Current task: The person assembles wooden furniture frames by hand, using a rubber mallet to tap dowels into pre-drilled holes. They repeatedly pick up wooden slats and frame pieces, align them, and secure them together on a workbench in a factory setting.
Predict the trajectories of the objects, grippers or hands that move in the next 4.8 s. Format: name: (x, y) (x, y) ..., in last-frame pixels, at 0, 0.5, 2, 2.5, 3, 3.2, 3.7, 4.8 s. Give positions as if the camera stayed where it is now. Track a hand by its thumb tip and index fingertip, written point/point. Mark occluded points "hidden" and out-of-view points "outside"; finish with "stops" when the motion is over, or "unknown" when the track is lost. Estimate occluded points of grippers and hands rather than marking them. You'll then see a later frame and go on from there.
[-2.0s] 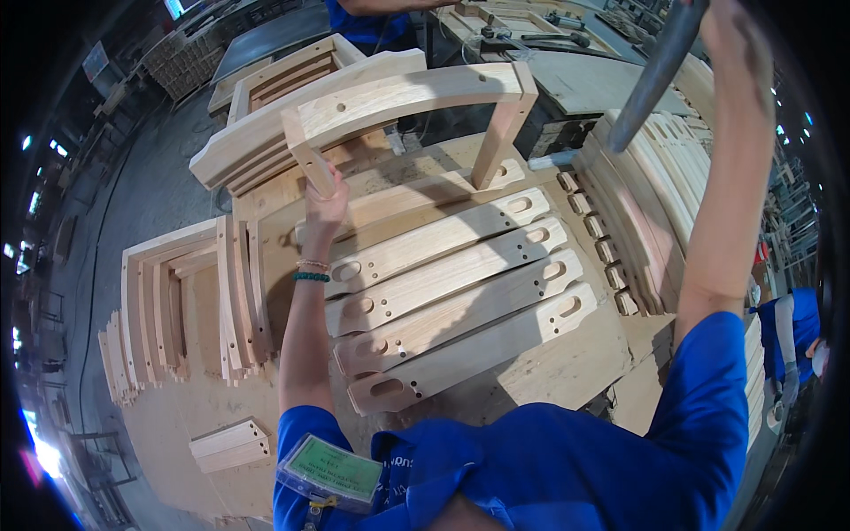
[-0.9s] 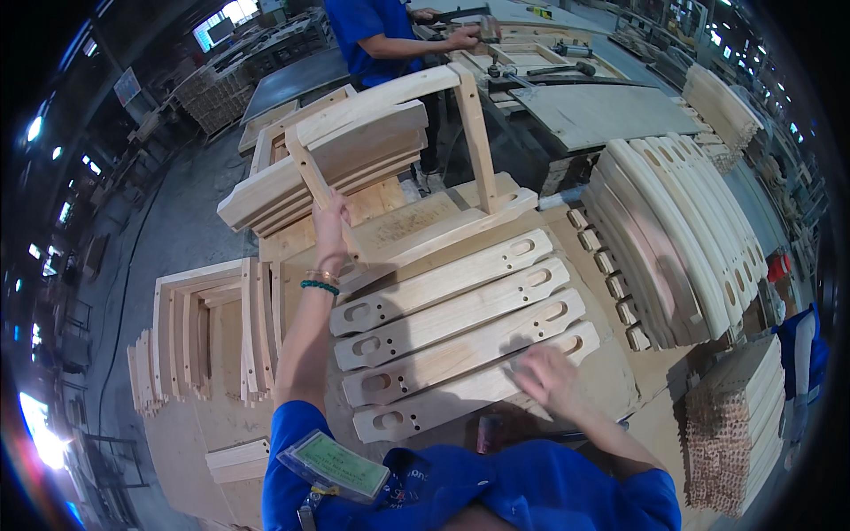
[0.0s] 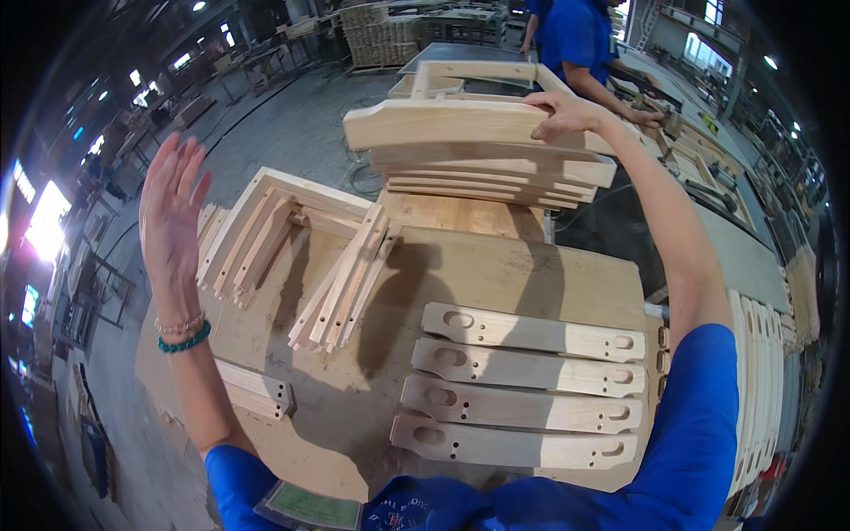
red-headed rubber mallet: (519, 495) (519, 495) (519, 495) (519, 495) (547, 503) (532, 494) (502, 499) (487, 500)
assembled wooden frame with wide slat: (481, 106) (471, 124) (503, 124) stops
short wooden leg with drilled holes: (248, 381) (248, 381) (248, 381) (268, 384) (304, 445) (295, 423) (299, 414) (299, 414)
short wooden leg with drilled holes: (248, 400) (248, 400) (248, 400) (260, 404) (303, 462) (297, 442) (296, 433) (296, 433)
left hand: (163, 159)/(177, 136) (188, 256)/(194, 237) (205, 395)/(200, 379) (256, 399)/(265, 365) (304, 458)/(312, 418) (301, 445)/(310, 401) (195, 298)/(187, 293) (207, 377)/(200, 350)
right hand: (535, 140)/(518, 109) (524, 149)/(512, 118) (537, 463)/(523, 442) (535, 515)/(553, 489) (553, 513)/(562, 498) (542, 509)/(550, 495) (506, 513)/(521, 503) (483, 517)/(496, 514)

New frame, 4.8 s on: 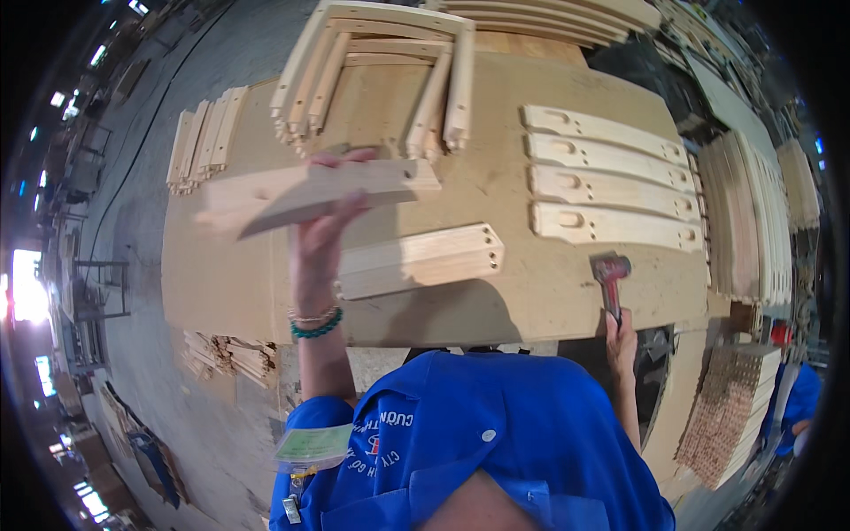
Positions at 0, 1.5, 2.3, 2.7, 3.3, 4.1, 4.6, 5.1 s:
curved wooden rail with dowel ends: (319, 190) (428, 226) (440, 221) (548, 235) (433, 211) (456, 194) (471, 185) (415, 218)
left hand: (349, 189)/(328, 158) (452, 235)/(449, 207) (433, 204)/(441, 202) (527, 248)/(514, 228) (465, 222)/(444, 198) (489, 217)/(477, 189) (499, 218)/(491, 193) (436, 226)/(422, 202)
right hand: (612, 314)/(617, 312) (605, 316)/(611, 312) (600, 311)/(618, 289) (551, 269)/(561, 221) (606, 271)/(601, 258) (601, 283)/(594, 271) (601, 290)/(597, 277) (602, 314)/(613, 298)

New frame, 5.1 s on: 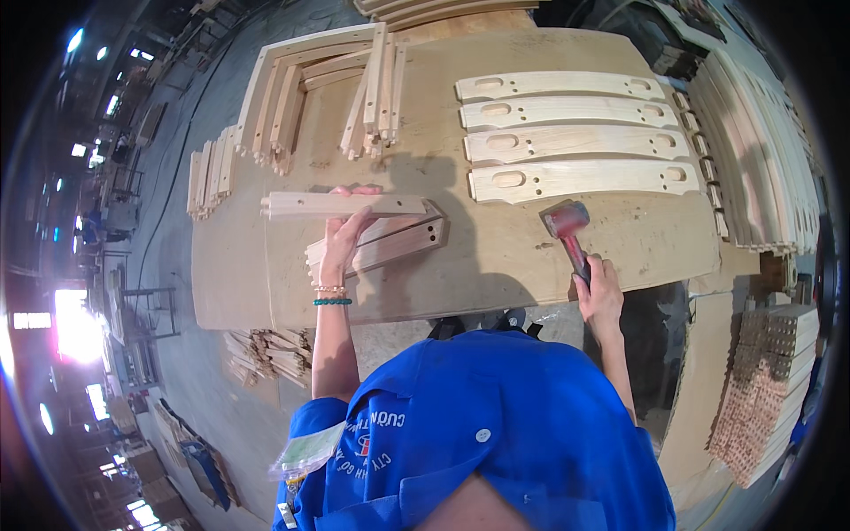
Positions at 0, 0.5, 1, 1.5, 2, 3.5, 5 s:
red-headed rubber mallet: (576, 252) (576, 254) (581, 218) (410, 127) (413, 119) (536, 260) hidden
curved wooden rail with dowel ends: (348, 204) (352, 206) (390, 174) (397, 173) (392, 172) (359, 216) (395, 210)
short wooden leg with drilled holes: (379, 232) (379, 232) (379, 232) (379, 232) (379, 232) (268, 212) (309, 187)
left hand: (367, 209)/(353, 191) (372, 212)/(355, 194) (422, 197)/(409, 179) (426, 194)/(393, 152) (431, 209)/(409, 168) (267, 248)/(262, 218) (305, 209)/(307, 165)
right hand: (579, 278)/(589, 258) (580, 278)/(589, 258) (576, 238)/(571, 226) (421, 107)/(436, 106) (443, 139)/(451, 136) (388, 249)/(376, 195) unknown

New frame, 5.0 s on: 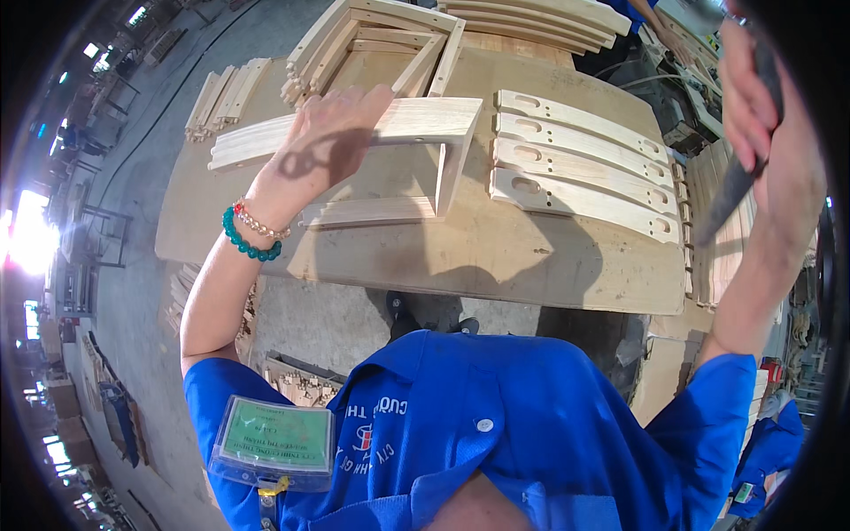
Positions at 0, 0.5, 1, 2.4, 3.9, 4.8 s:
red-headed rubber mallet: (766, 80) (533, 246) (500, 255) stops
curved wooden rail with dowel ends: (454, 162) (392, 83) outside outside stops
short wooden leg with drilled holes: (345, 129) (302, 69) (269, 29) (336, 28) stops
short wooden leg with drilled holes: (371, 211) (374, 201) (460, 57) (441, 69) stops
left hand: (351, 139)/(375, 98) (292, 108)/(284, 67) outside (317, 40)/(326, 39) (503, 204)/(507, 188) (743, 365)/(743, 348)

